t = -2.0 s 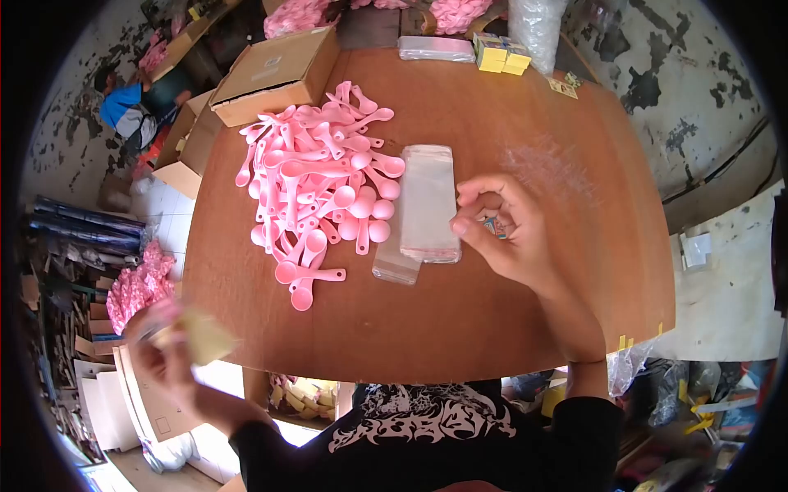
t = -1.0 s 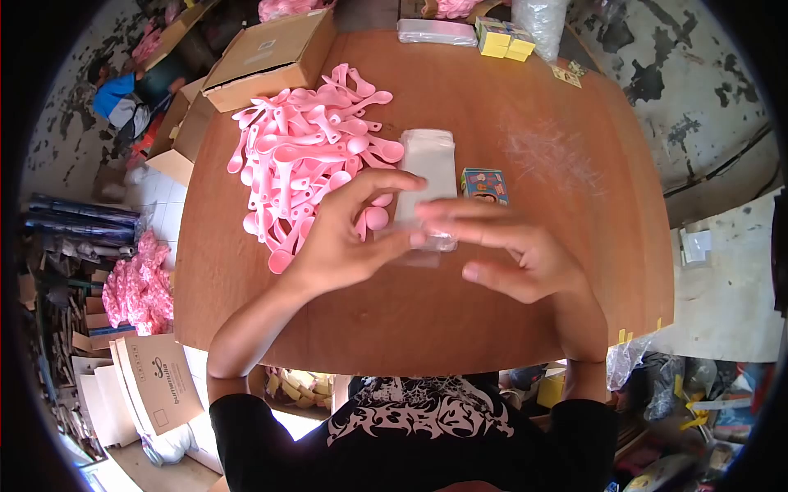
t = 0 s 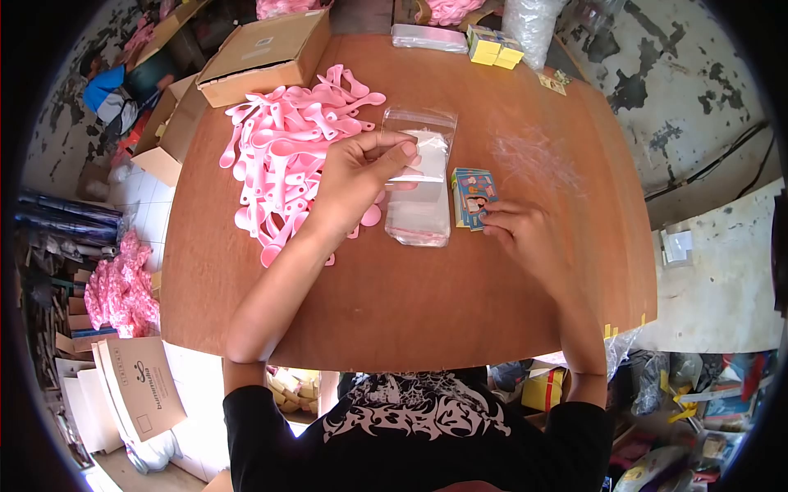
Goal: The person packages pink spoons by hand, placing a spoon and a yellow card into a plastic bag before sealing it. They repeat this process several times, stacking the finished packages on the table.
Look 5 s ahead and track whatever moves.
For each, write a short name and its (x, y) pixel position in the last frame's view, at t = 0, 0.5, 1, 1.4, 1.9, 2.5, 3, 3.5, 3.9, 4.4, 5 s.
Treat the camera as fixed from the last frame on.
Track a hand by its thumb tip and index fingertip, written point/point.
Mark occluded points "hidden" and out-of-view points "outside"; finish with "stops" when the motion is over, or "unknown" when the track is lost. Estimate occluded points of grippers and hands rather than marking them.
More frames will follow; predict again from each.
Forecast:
clear plastic bag: (416, 148) (417, 172) (427, 206) (421, 213) (409, 206) (331, 136) (390, 189) (414, 217) (429, 217) (429, 214) (436, 204)
yellow-backed printed card: (477, 198) (479, 151) (437, 199) (421, 217) (390, 230) (304, 183) (364, 215) (402, 232) (416, 233) (417, 227) (433, 222)
pink plastic spoon: hidden hidden hidden hidden hidden (338, 214) (488, 123) (468, 149) (455, 164) (441, 189) (444, 205)
left hand: (411, 143)/(416, 142) (433, 191)/(436, 191) (442, 197)/(441, 196) (443, 182)/(451, 176) (428, 214)/(440, 171) (342, 138)/(335, 101) (408, 191)/(411, 158) (440, 219)/(441, 183) (452, 198)/(452, 189) (434, 171)/(443, 192) (434, 180)/(443, 165)
right hand: (493, 225)/(491, 215) (527, 138)/(523, 131) (472, 185)/(470, 173) (457, 199)/(444, 187) (436, 209)/(424, 197) (356, 228)/(354, 225) (539, 104)/(536, 100) (503, 113)/(502, 114) (483, 127)/(484, 125) (454, 155)/(453, 146) (462, 162)/(462, 155)

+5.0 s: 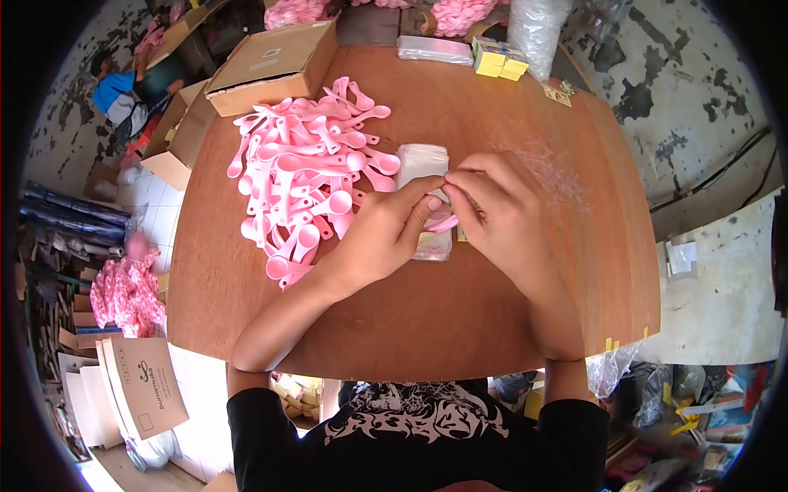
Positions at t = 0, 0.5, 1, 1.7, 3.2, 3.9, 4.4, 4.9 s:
clear plastic bag: (433, 221) (440, 224) (419, 207) (431, 228) (430, 230) (409, 213) hidden hidden
yellow-backed printed card: (426, 241) (428, 245) (409, 224) hidden (431, 239) (406, 221) hidden hidden
pink plastic spoon: (441, 223) (452, 233) (429, 204) (446, 223) (454, 198) (435, 182) hidden hidden
clear plastic bag: hidden hidden hidden hidden hidden hidden (445, 197) (422, 202)
left hand: (432, 197)/(441, 183) (441, 209)/(456, 187) (409, 171)/(422, 152) (451, 239)/(457, 183) (403, 183)/(425, 182) (397, 204)/(392, 163) (179, 386)/(166, 386) (251, 234)/(232, 195)
right hand: (459, 180)/(459, 173) (489, 186)/(494, 173) (537, 155)/(539, 142) (455, 189)/(453, 183) (474, 193)/(462, 191) (463, 214)/(475, 179) (485, 184)/(484, 172) (424, 237)/(430, 231)

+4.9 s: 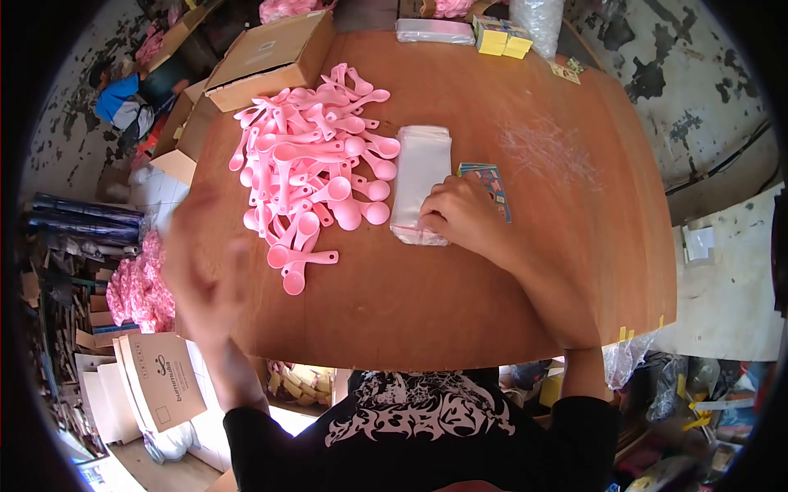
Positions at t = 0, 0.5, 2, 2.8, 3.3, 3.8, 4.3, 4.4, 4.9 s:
clear plastic bag: (421, 184) (421, 185) (410, 160) (413, 181) (419, 197) (420, 203) (403, 175) (368, 137) (329, 118)
yellow-backed printed card: (489, 189) (489, 189) (479, 192) (461, 163) (429, 204) (421, 210) (386, 209) (356, 178) (323, 163)
left hand: (236, 226)/(215, 189) (391, 181)/(415, 158) (404, 139)/(396, 109) (433, 181)/(433, 132) (439, 187)/(441, 136) (445, 180)/(446, 159) (406, 187)/(419, 133) (374, 157)/(375, 106) (331, 132)/(325, 82)
right hand: (425, 221)/(431, 214) (426, 216)/(430, 213) (493, 213)/(494, 214) (492, 141)/(490, 132) (455, 179)/(449, 171) (449, 199)/(443, 185) (442, 177)/(435, 159) (443, 158)/(445, 131) (343, 221)/(338, 194)

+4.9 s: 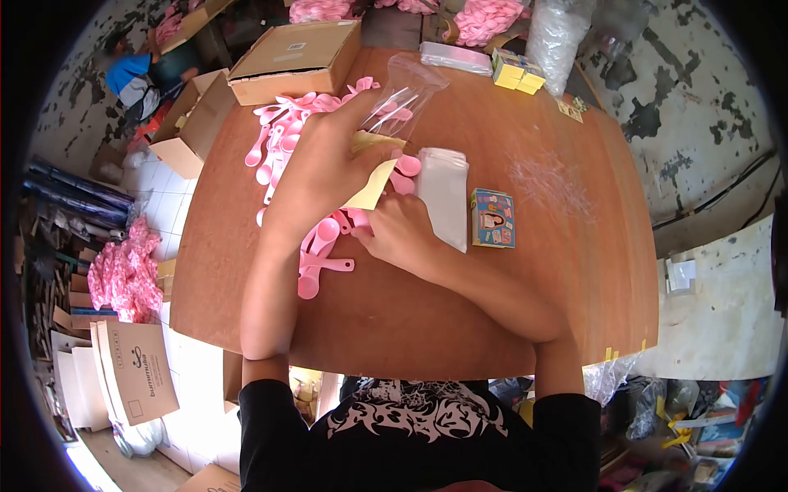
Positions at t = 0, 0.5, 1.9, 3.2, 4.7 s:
clear plastic bag: (389, 129) (390, 131) (460, 214) (471, 206) (461, 205)
yellow-backed printed card: (373, 171) (375, 174) (458, 230) (458, 233) (450, 231)
pink plastic spoon: (361, 221) (429, 220) (486, 164) (487, 204) (470, 183)
left hand: (386, 143)/(388, 95) (395, 145)/(392, 98) (472, 171)/(481, 171) (472, 180)/(488, 155) (471, 190)/(461, 115)
right hand: (366, 229)/(364, 203) (453, 233)/(458, 216) (486, 149)/(509, 120) (568, 166)/(567, 161) (493, 156)/(491, 152)

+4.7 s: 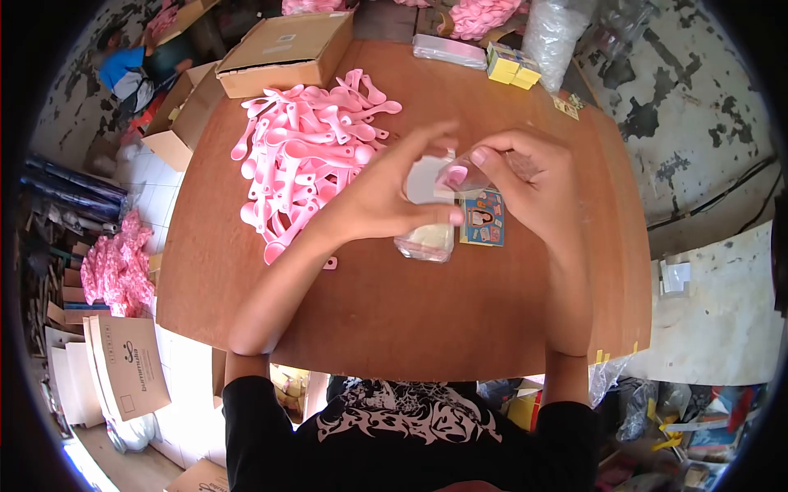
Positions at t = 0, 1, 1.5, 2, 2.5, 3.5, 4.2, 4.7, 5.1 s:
clear plastic bag: (443, 203) (459, 200) (455, 213) (455, 211) (455, 217) (443, 200) (117, 366) hidden hidden
yellow-backed printed card: (431, 230) (457, 221) (455, 225) (453, 224) (453, 232) (443, 218) (119, 367) hidden hidden
left hand: (454, 187)/(446, 107) (443, 154)/(449, 152) (421, 155)/(442, 150) (415, 160)/(441, 154) (420, 163)/(443, 162) (457, 193)/(452, 142) (103, 360)/(101, 365) (161, 347)/(149, 364) (405, 216)/(419, 183)
right hand: (478, 151)/(477, 147) (482, 164)/(476, 156) (495, 168)/(487, 167) (496, 174)/(483, 168) (497, 177)/(487, 175) (465, 202)/(477, 169) (517, 169)/(522, 139) (459, 204)/(457, 196) (432, 237)/(432, 231)

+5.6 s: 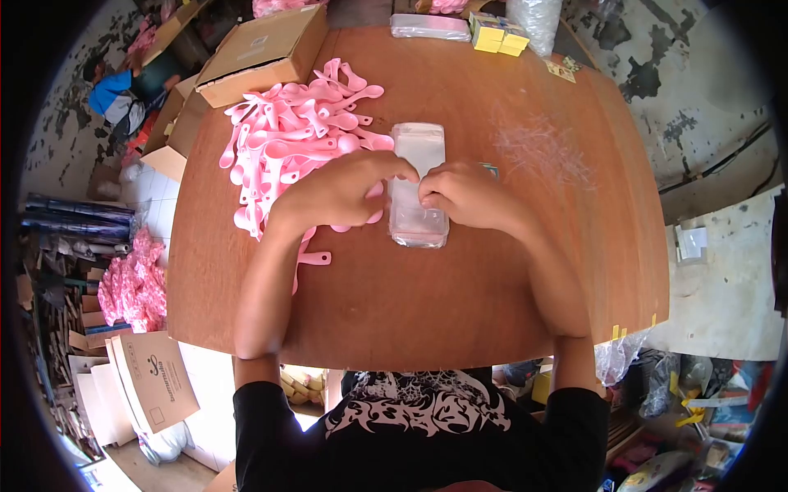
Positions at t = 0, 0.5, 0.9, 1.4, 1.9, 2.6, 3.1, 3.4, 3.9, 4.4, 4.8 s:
clear plastic bag: (417, 191) (417, 195) (410, 169) (403, 165) (405, 184) (419, 207) (405, 168) (314, 108) (310, 103) (418, 167) (420, 193)
yellow-backed printed card: (481, 199) (481, 199) (467, 194) (475, 157) (439, 181) (402, 224) (362, 201) (249, 175) (242, 171) (377, 209) (393, 224)
pink plastic spoon: hidden hidden hidden hidden hidden hidden hidden (323, 211) (348, 212) (515, 89) (469, 112)
left hand: (382, 211)/(402, 187) (411, 167)/(414, 163) (405, 138)/(409, 124) (411, 158)/(412, 122) (436, 190)/(447, 154) (444, 181)/(449, 161) (417, 190)/(431, 129) (319, 126)/(307, 81) (323, 119)/(311, 91) (427, 186)/(427, 144) (443, 192)/(443, 152)
right hand: (430, 199)/(430, 199) (448, 167)/(445, 161) (487, 220)/(485, 209) (538, 155)/(532, 150) (501, 154)/(499, 150) (460, 195)/(456, 182) (432, 177)/(421, 166) (351, 205)/(346, 195) (355, 203)/(337, 185) (531, 83)/(571, 46) (480, 108)/(509, 63)

